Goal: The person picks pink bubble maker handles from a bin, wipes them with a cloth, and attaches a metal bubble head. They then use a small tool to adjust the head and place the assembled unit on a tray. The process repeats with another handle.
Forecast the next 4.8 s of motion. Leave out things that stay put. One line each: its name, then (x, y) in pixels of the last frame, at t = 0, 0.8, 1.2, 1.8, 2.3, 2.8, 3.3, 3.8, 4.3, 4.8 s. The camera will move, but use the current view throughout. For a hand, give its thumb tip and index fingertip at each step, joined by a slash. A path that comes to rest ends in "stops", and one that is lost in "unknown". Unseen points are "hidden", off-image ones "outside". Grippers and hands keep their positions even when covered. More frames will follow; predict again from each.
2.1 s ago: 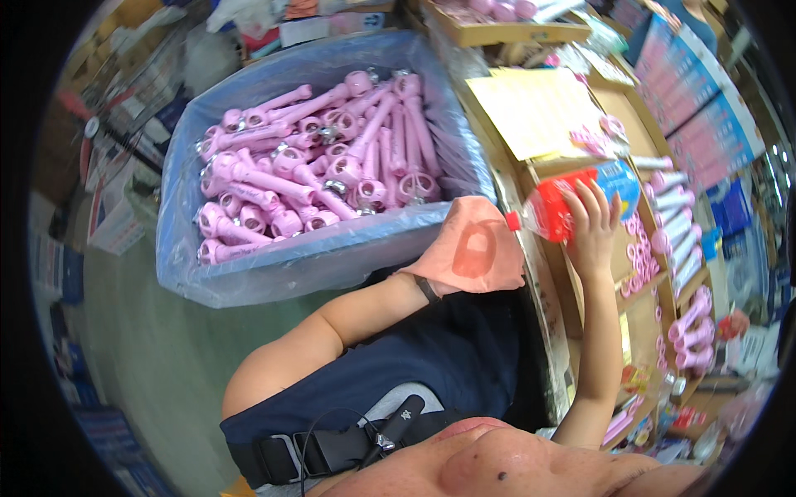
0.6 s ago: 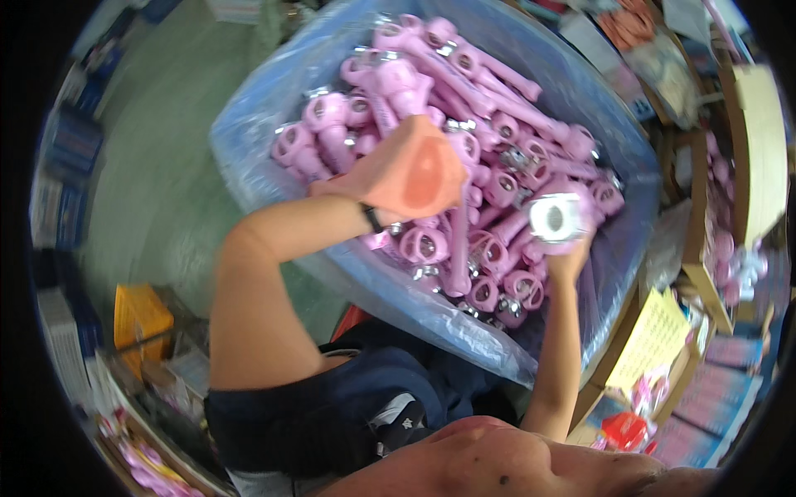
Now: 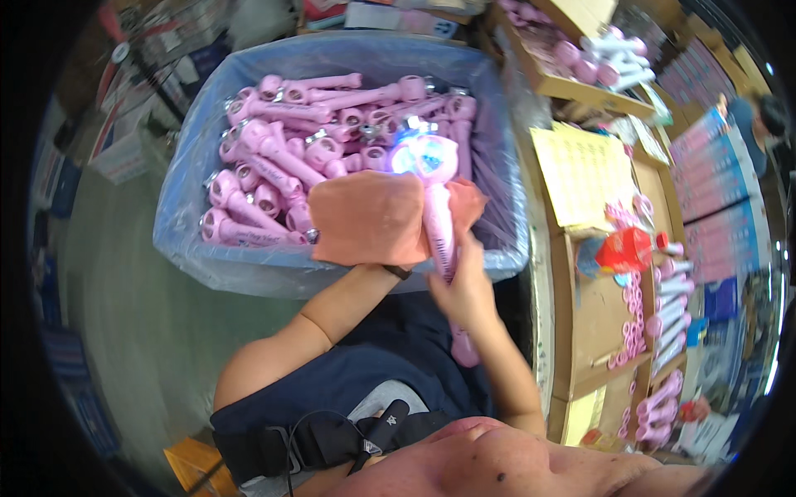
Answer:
salmon-orange cloth: (379, 219) (485, 322) (479, 274) (466, 364) (469, 371) (455, 344) (481, 360) (475, 352) (486, 295) (488, 329)
pink bubble wand with silver crown: (439, 224) (526, 256) (504, 278) (583, 338) (582, 353) (579, 349) (580, 359) (564, 361) (517, 346) (519, 341)
left hand: (425, 191)/(446, 186) (529, 330)/(525, 329) (527, 315)/(525, 303) (485, 385)/(492, 380) (490, 398)/(486, 390) (479, 365)/(476, 361) (514, 386)/(493, 392) (498, 377)/(499, 373) (533, 265)/(552, 288) (531, 300)/(528, 280)
right hand: (430, 279)/(461, 229) (474, 352)/(491, 344) (466, 360)/(480, 350) (619, 315)/(610, 299) (625, 334)/(617, 317) (613, 360)/(592, 323) (622, 359)/(590, 331) (613, 357)/(584, 332) (479, 362)/(533, 344) (478, 359)/(528, 345)

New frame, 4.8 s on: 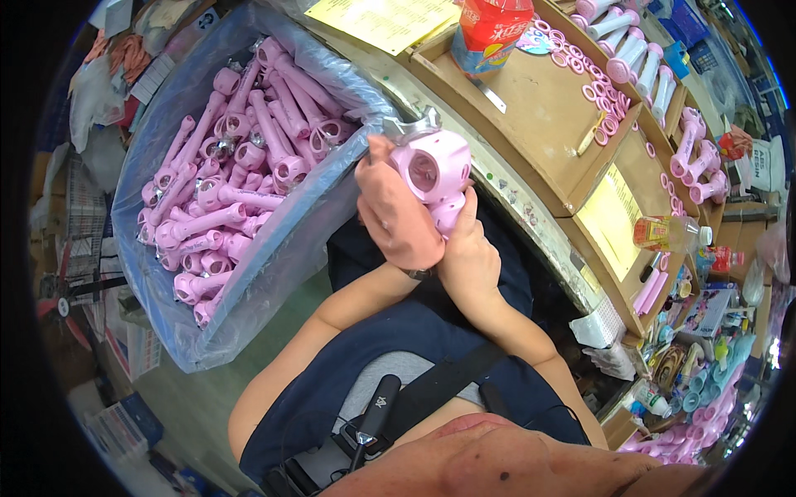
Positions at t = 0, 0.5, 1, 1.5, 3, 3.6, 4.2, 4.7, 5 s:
salmon-orange cloth: (396, 214) (366, 197) (365, 201) (364, 184) (384, 212) (396, 212) (376, 205) (379, 197) (376, 198)
pink bubble wand with silver crown: (442, 199) (442, 227) (433, 215) (439, 226) (451, 220) (432, 186) (417, 192) (428, 186) (425, 185)
left hand: (409, 151)/(398, 134) (384, 118)/(454, 118) (366, 142)/(413, 128) (374, 126)/(429, 119) (409, 153)/(450, 144) (374, 156)/(436, 152) (358, 183)/(371, 142) (358, 177)/(371, 134) (356, 178)/(371, 135)
right hand: (442, 239)/(474, 190) (432, 264)/(420, 233) (433, 247)/(450, 231) (449, 242)/(434, 250) (476, 220)/(436, 254) (441, 270)/(459, 249) (603, 178)/(616, 173) (607, 175)/(612, 166) (607, 176)/(612, 166)

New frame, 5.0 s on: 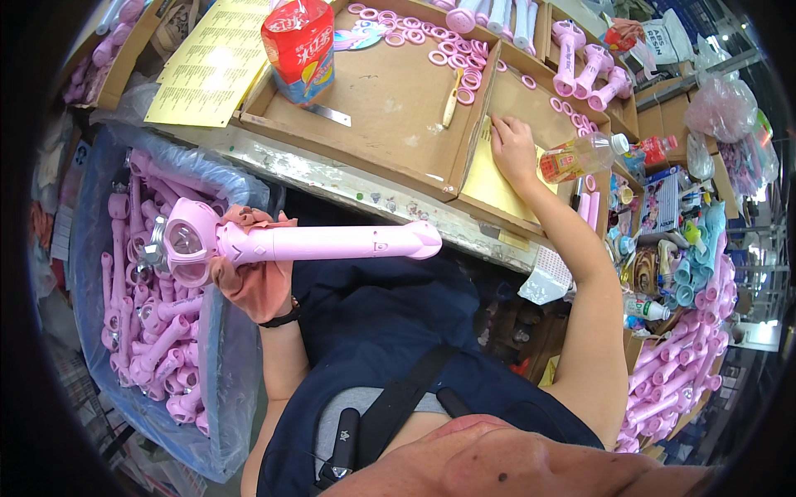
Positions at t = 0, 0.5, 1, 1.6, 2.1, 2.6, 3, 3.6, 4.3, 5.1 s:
salmon-orange cloth: (257, 278) (255, 281) (255, 284) (250, 281) (267, 303) (266, 307) (268, 306) (267, 310) (258, 299) (264, 280)
pink bubble wand with silver crown: (294, 244) (289, 246) (288, 246) (274, 232) (277, 255) (277, 256) (280, 252) (281, 256) (282, 258) (285, 227)
clear printed sticker label: hidden hidden hidden (530, 162) (358, 229) (354, 230) (354, 227) (350, 259) (346, 293) hidden
left hand: (230, 272)/(229, 221) (230, 274)/(226, 223) (228, 274)/(228, 222) (221, 278)/(214, 206) (232, 303)/(242, 229) (229, 293)/(245, 230) (227, 301)/(246, 230) (225, 306)/(244, 230) (218, 279)/(268, 219) (215, 257)/(281, 202)
right hand: (492, 129)/(493, 117) (491, 128)/(491, 116) (497, 135)/(491, 121) (525, 165)/(535, 157) (375, 215)/(380, 208) (371, 218)/(377, 213) (363, 221)/(377, 212) (326, 255)/(329, 220) (353, 315)/(350, 302) (329, 298)/(339, 272)

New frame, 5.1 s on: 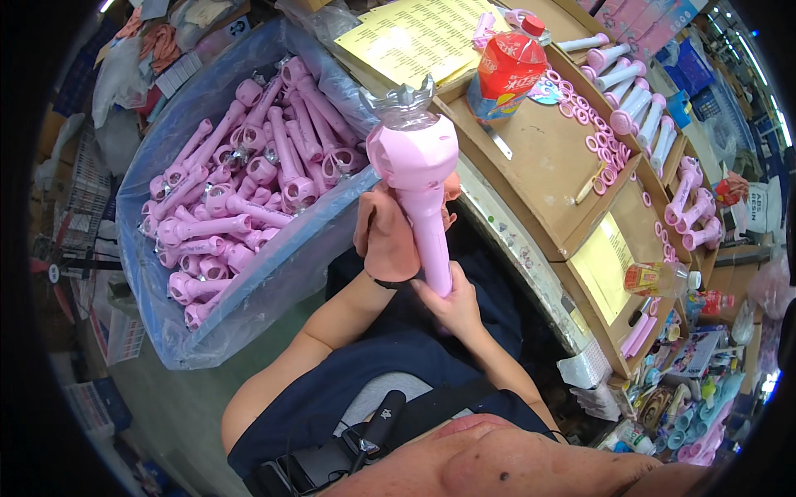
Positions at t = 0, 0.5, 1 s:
pink bubble wand with silver crown: (423, 205) (429, 228) (426, 222)
left hand: (368, 186)/(437, 183) (349, 174)/(450, 177) (411, 180)/(443, 183)
right hand: (412, 285)/(431, 269) (460, 308)/(427, 310) (450, 250)/(449, 238)

